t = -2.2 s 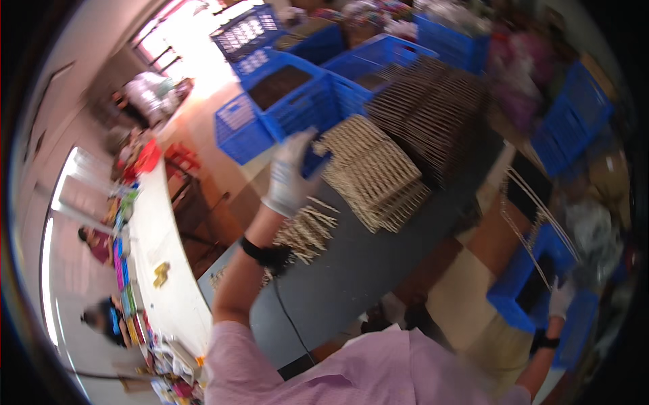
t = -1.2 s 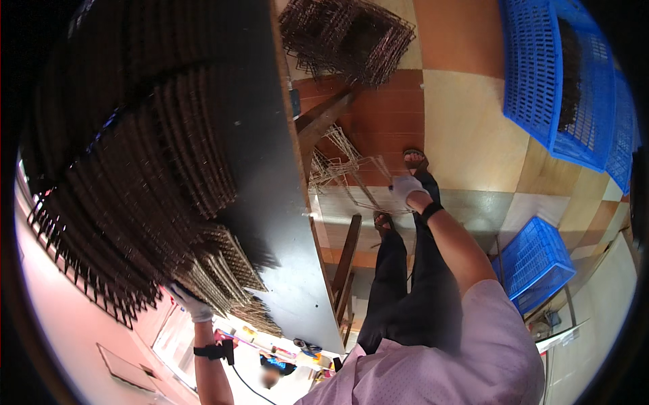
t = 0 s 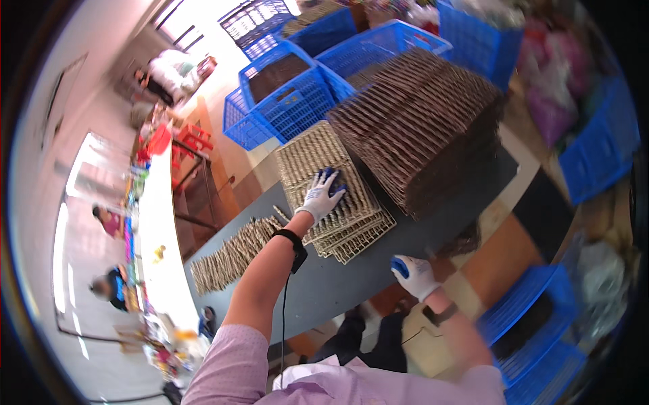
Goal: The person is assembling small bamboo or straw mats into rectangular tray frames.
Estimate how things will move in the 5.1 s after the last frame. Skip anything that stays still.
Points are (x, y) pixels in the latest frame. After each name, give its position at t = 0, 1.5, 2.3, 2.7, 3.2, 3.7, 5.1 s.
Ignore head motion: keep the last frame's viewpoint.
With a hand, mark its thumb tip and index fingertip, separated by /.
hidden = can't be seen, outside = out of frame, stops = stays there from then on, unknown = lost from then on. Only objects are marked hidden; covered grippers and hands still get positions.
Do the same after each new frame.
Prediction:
beige tray frames with twisted sticks: (322, 180) (310, 182) (245, 240) (243, 307) (235, 309) (240, 308) (248, 303)
left hand: (343, 191)/(335, 172) (298, 205)/(300, 201) (235, 278)/(225, 268) (250, 312)/(242, 305) (234, 328)/(209, 309) (231, 328)/(209, 328) (228, 316)/(221, 317)
right hand: (394, 270)/(396, 258) (336, 175)/(340, 174) (298, 258)/(299, 244) (292, 257)/(292, 246) (267, 260)/(272, 257) (272, 246)/(280, 252) (267, 254)/(279, 257)

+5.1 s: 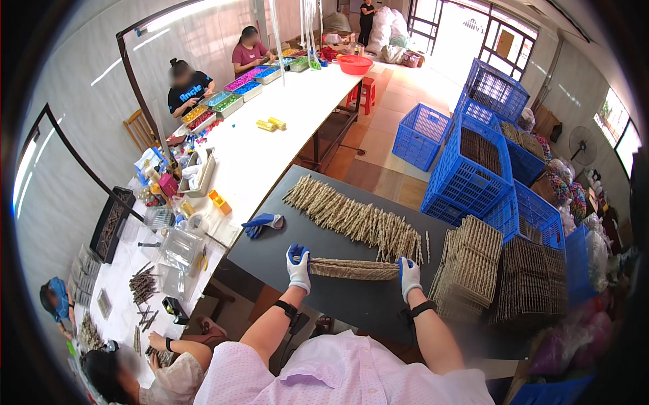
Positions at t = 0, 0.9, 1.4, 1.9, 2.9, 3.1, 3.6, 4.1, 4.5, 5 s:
beige tray frames with twisted sticks: (353, 269) (353, 269) (354, 269) (352, 269) (393, 251) (393, 247) (390, 249) (349, 239) (356, 226) (340, 245)
left hand: (307, 252)/(295, 243) (306, 253)/(296, 244) (307, 252)/(296, 243) (307, 253)/(293, 247) (358, 215)/(354, 217) (357, 208)/(353, 211) (353, 212)/(350, 216) (308, 202)/(308, 202) (321, 185)/(321, 188) (291, 217)/(293, 217)
right hand: (404, 257)/(402, 265) (404, 257)/(401, 265) (403, 257)/(403, 263) (405, 257)/(404, 262) (445, 244)/(439, 256) (444, 238)/(439, 250) (443, 239)/(438, 248) (404, 227)/(398, 240) (406, 218)/(405, 233) (384, 254)/(388, 244)

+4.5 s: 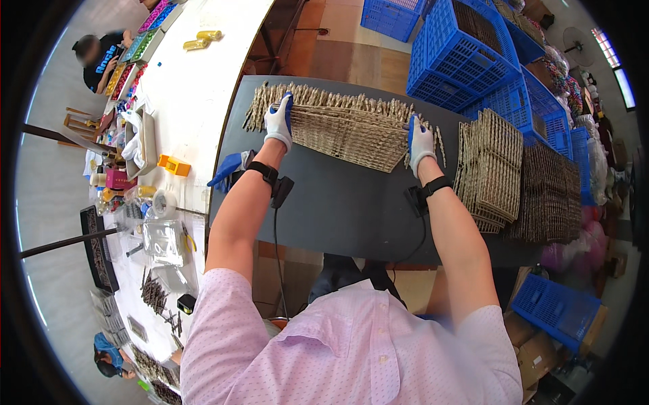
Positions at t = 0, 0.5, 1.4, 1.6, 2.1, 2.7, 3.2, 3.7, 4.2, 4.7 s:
beige tray frames with twisted sticks: (349, 136) (336, 171) (337, 208) (339, 209) (341, 209) (334, 201) stops
left hand: (288, 95)/(288, 98) (261, 151)/(264, 150) (278, 186)/(266, 188) (308, 205)/(283, 191) (335, 216)/(324, 193) (328, 205)/(309, 189) (332, 208)/(315, 188) (331, 205)/(313, 187) (332, 205)/(315, 187) (336, 207)/(320, 189)
right hand: (414, 116)/(412, 132) (398, 174)/(398, 156) (386, 189)/(394, 180) (386, 190)/(392, 184) (388, 184)/(391, 185) (377, 175)/(383, 179) (366, 147)/(372, 152) (380, 173)/(385, 173) (385, 184)/(390, 186) (369, 222)/(346, 179)

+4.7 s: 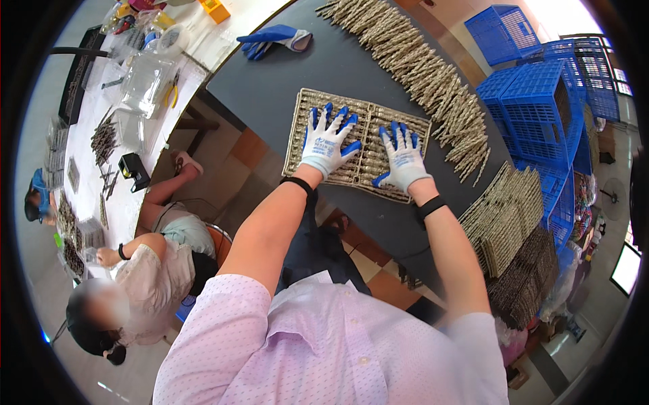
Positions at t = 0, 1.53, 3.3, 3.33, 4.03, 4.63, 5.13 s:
bundle of twisted beige sticks: hidden (394, 150) (395, 151) (395, 151) (393, 150) (433, 153) (465, 170)
right hand: (378, 185)/(385, 128) (380, 172)/(386, 123) (377, 172)/(387, 135) (377, 171)/(387, 136) (376, 167)/(386, 137) (417, 164)/(424, 145) (476, 153)/(475, 149)

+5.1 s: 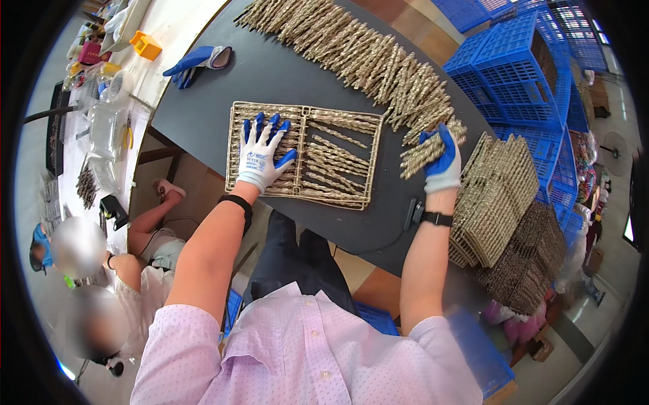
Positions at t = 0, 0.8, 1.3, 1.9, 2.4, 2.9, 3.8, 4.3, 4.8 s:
bundle of twisted beige sticks: (432, 149) (434, 124) hidden hidden hidden hidden hidden hidden hidden
bundle of twisted beige sticks: (336, 162) (336, 162) (336, 162) (336, 162) (334, 156) (338, 152) (408, 129) (428, 147) (417, 83)
right hand: (441, 127)/(440, 123) (434, 108)/(450, 106) (337, 124)/(341, 103) (344, 122)/(339, 106) (330, 180)/(339, 129) (337, 165)/(339, 138) (417, 126)/(416, 118) (437, 143)/(436, 138) (415, 71)/(429, 84)

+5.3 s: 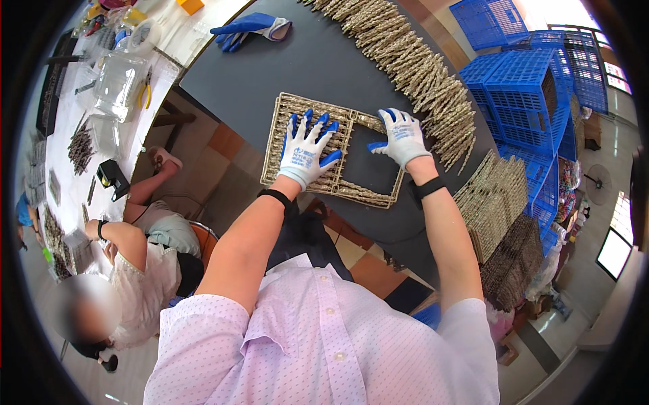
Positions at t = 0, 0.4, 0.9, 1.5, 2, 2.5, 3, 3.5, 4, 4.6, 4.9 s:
small bunch of twisted beige sticks: (381, 126) (381, 130) (381, 131) (382, 131) (382, 132) (386, 128) (389, 131) (396, 124) (450, 146) (386, 157) (387, 151)
right hand: (376, 149)/(383, 113) (377, 136)/(378, 115) (374, 142)/(377, 115) (376, 142)/(375, 125) (374, 142)/(379, 117) (375, 136)/(376, 114) (383, 130)/(376, 114) (380, 125)/(381, 110) (464, 136)/(463, 127) (378, 156)/(369, 141) (370, 149)/(372, 121)

